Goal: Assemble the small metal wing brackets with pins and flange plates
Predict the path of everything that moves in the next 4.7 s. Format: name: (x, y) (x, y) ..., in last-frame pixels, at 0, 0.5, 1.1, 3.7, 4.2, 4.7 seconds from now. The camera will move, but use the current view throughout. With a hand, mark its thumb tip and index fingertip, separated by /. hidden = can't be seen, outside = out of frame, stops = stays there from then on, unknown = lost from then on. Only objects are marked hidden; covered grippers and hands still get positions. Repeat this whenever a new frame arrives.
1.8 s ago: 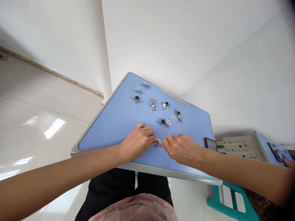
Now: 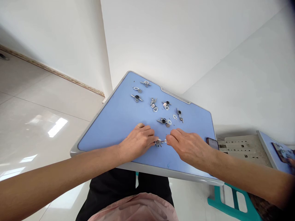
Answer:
silver wing bracket with flange plate: (158, 142) (158, 143) (159, 144) (149, 80) hidden hidden
small clear-handled screwdriver: (165, 141) (165, 142) (168, 147) (202, 144) (202, 147) (202, 151)
left hand: (157, 140)/(156, 142) (157, 140)/(156, 142) (156, 142)/(157, 141) (145, 79)/(143, 77) unknown
right hand: (171, 141)/(173, 144) (172, 142)/(173, 147) (164, 141)/(167, 149) (204, 151)/(195, 147) unknown

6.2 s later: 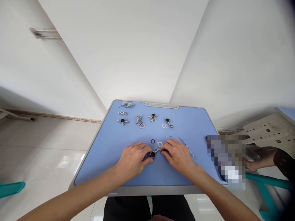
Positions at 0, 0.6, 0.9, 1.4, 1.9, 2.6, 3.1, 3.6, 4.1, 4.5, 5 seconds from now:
metal wing bracket with dark center: (153, 155) (155, 155) (156, 158) (156, 158) (156, 157) (154, 160) stops
black rubber O-ring: (153, 141) (153, 141) (153, 141) (153, 140) (149, 152) hidden hidden hidden (153, 152) (156, 153) (154, 156)
left hand: (150, 157)/(150, 154) (149, 158)/(154, 151) (149, 156)/(150, 154) (150, 138)/(153, 141) (147, 150)/(147, 154) (150, 164)/(150, 171) (149, 161)/(149, 167) (146, 159)/(148, 163) (153, 151)/(153, 155) (149, 151)/(152, 149) (149, 161)/(153, 153)
right hand: (164, 151)/(163, 152) (168, 154)/(166, 154) (166, 155)/(165, 157) (169, 153)/(164, 155) (159, 155)/(157, 156) (160, 157)/(156, 154) (158, 157)/(154, 158) (162, 157)/(158, 154) (158, 153)/(155, 154) (158, 152)/(160, 158) (157, 156)/(159, 158)

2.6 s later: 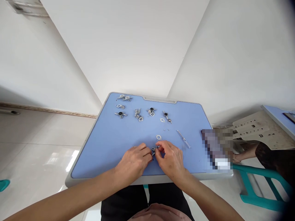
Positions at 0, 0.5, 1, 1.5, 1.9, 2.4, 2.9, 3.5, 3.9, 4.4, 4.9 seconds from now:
black rubber O-ring: hidden hidden hidden (153, 143) (156, 145) (154, 148) (155, 150) stops
left hand: (149, 155)/(149, 161) (149, 153)/(149, 158) (146, 151)/(148, 154) (153, 142)/(153, 146) (148, 143)/(151, 141) (148, 153)/(152, 145) (150, 154)/(153, 146) (152, 150)/(154, 154) (152, 151)/(152, 151) (151, 137)/(155, 136) (157, 138)/(159, 140)
right hand: (159, 148)/(156, 146) (157, 148)/(153, 150) (161, 149)/(158, 145) (157, 145)/(155, 146) (157, 144)/(159, 150) (157, 147)/(159, 149) (160, 154)/(162, 159) (159, 151)/(155, 150) (163, 150)/(159, 148) (159, 139)/(158, 137) (159, 139)/(161, 141)

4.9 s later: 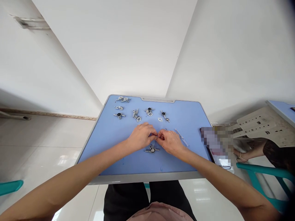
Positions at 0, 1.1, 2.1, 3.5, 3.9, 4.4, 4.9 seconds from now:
silver oval flange plate: (156, 136) (152, 141) (157, 143) (155, 141) (152, 142) (153, 148) (155, 145)
left hand: (154, 137)/(157, 139) (151, 140)/(149, 146) (156, 142)/(153, 147) (143, 146)/(148, 139) (143, 152)/(149, 141) (147, 153)/(151, 143) (148, 151)/(150, 151)
right hand: (157, 138)/(159, 140) (155, 140)/(155, 144) (159, 143)/(159, 146) (157, 141)/(158, 140) (157, 144)/(158, 141) (158, 149)/(158, 145) (159, 148)/(160, 145)

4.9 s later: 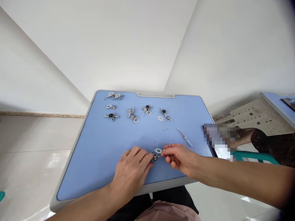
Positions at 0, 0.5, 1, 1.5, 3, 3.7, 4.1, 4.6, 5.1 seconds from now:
silver oval flange plate: (158, 150) (157, 150) (155, 154) (154, 153) (151, 155) stops
left hand: (151, 159)/(153, 158) (149, 157)/(152, 159) (149, 156)/(148, 162) (152, 158)/(152, 141) (149, 156)/(150, 155) (151, 157)/(146, 136) (151, 157)/(153, 139) (151, 157)/(156, 141) (152, 158)/(156, 143)
right hand: (163, 153)/(163, 150) (161, 154)/(162, 151) (161, 156)/(158, 154) (159, 151)/(155, 151) (158, 151)/(150, 152) (160, 152)/(152, 142) (159, 153)/(152, 144) stops

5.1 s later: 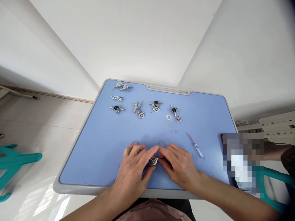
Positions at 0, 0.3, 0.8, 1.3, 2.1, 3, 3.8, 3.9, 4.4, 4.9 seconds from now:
tiny silver screw: (176, 131) (176, 131) (176, 131) (176, 131) (176, 131) (176, 131) (176, 131) (177, 132) (172, 140) hidden
right hand: (162, 157)/(155, 149) (162, 157)/(154, 149) (161, 157)/(155, 151) (161, 157)/(155, 152) (161, 157)/(155, 152) (162, 157)/(157, 155) (183, 134)/(179, 135) (182, 131)/(180, 133) (174, 138)/(173, 143) (159, 157)/(153, 160)

